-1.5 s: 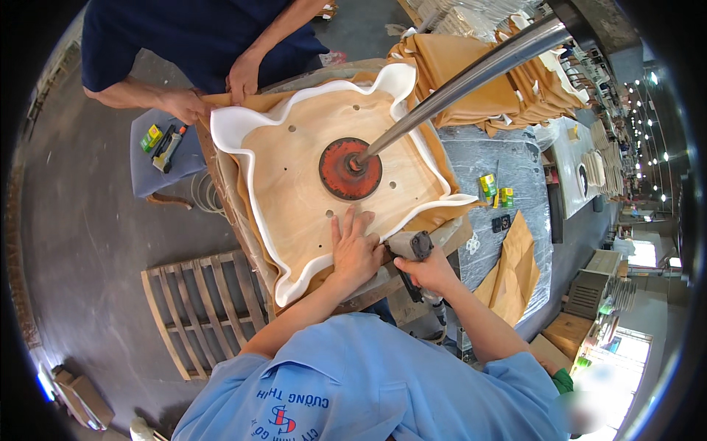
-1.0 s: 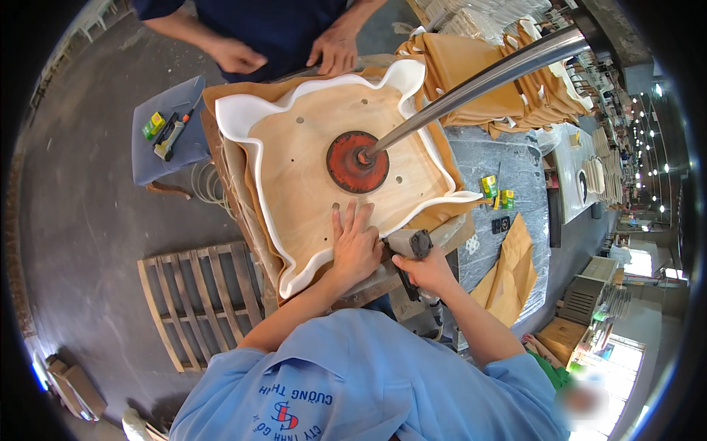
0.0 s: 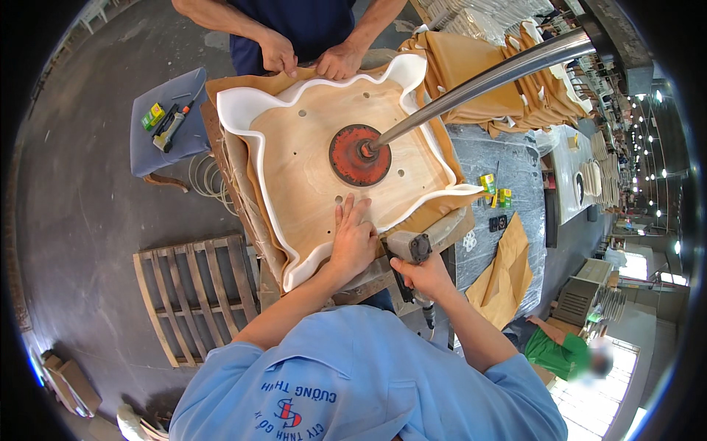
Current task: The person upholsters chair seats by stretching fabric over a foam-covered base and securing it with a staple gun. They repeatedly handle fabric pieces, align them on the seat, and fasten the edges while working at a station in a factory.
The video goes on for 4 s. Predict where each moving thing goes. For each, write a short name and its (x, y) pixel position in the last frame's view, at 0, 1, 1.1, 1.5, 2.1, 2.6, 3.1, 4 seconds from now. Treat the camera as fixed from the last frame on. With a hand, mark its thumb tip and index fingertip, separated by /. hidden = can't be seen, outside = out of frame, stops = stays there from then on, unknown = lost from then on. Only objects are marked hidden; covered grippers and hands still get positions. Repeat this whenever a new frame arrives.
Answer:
gray pneumatic staple gun: (410, 256) (406, 261) (406, 270) (398, 266) (397, 257) (401, 248) (395, 246) (375, 245)
left hand: (373, 236)/(373, 235) (360, 248)/(354, 213) (357, 264)/(356, 231) (360, 297)/(368, 267) (350, 290)/(361, 263) (351, 286)/(361, 265) (343, 282)/(356, 265) (335, 275)/(338, 250)
right hand: (393, 259)/(397, 260) (387, 264)/(391, 258) (388, 273)/(396, 256) (380, 268)/(387, 256) (382, 262)/(390, 241) (387, 255)/(394, 233) (381, 257)/(392, 228) (366, 258)/(375, 228)

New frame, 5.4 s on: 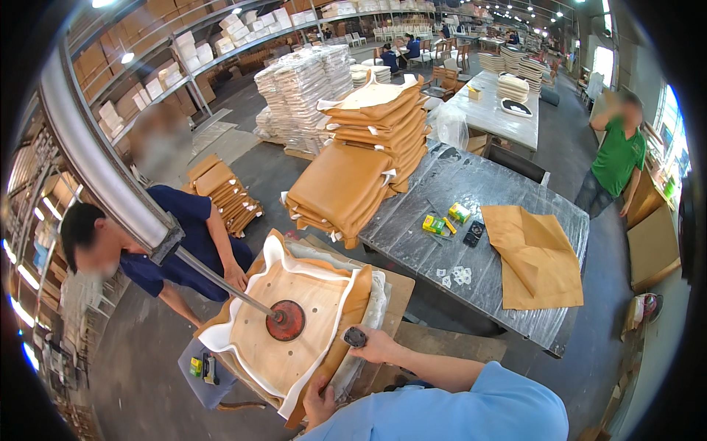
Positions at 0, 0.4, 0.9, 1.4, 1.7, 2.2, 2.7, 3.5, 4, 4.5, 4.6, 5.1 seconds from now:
gray pneumatic staple gun: (357, 338) (361, 337) (363, 337) (366, 338) (365, 338) (362, 339) (354, 339) (352, 336) (354, 334) (369, 332) stops
left hand: (331, 386)/(321, 374) (367, 273)/(326, 196) (408, 269)/(351, 180) (347, 365)/(325, 352) (291, 319)/(253, 301) (349, 369)/(332, 351) (346, 364)/(338, 348) (343, 364)/(334, 347) (345, 364)/(334, 346) (353, 360)/(341, 344) stops

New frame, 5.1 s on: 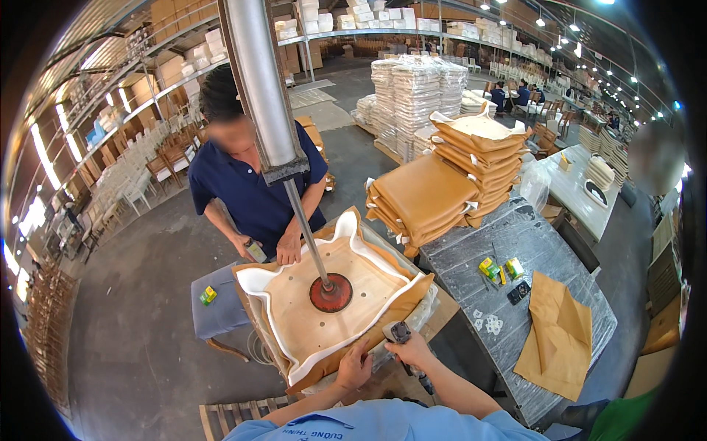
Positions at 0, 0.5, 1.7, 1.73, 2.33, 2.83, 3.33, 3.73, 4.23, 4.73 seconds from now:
left hand: (372, 357)/(368, 337) (356, 346)/(353, 329) (347, 390)/(347, 362) (346, 393)/(346, 365) (352, 387)/(352, 362) stops

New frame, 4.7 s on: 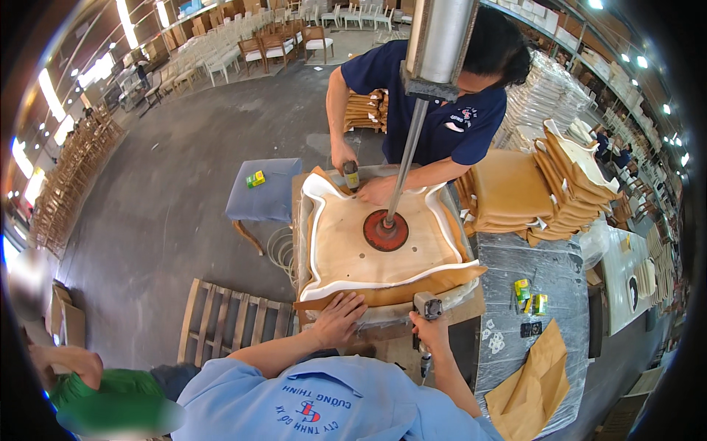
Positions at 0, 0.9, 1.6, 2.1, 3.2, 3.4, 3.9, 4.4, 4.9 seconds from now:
left hand: (354, 325)/(367, 306) (359, 326)/(369, 305) (358, 327)/(369, 307) (358, 330)/(369, 311) (320, 281)/(320, 266) stops
right hand: (410, 316)/(423, 299) (414, 311)/(417, 312) (415, 312)/(418, 312) (415, 311)/(420, 310) stops

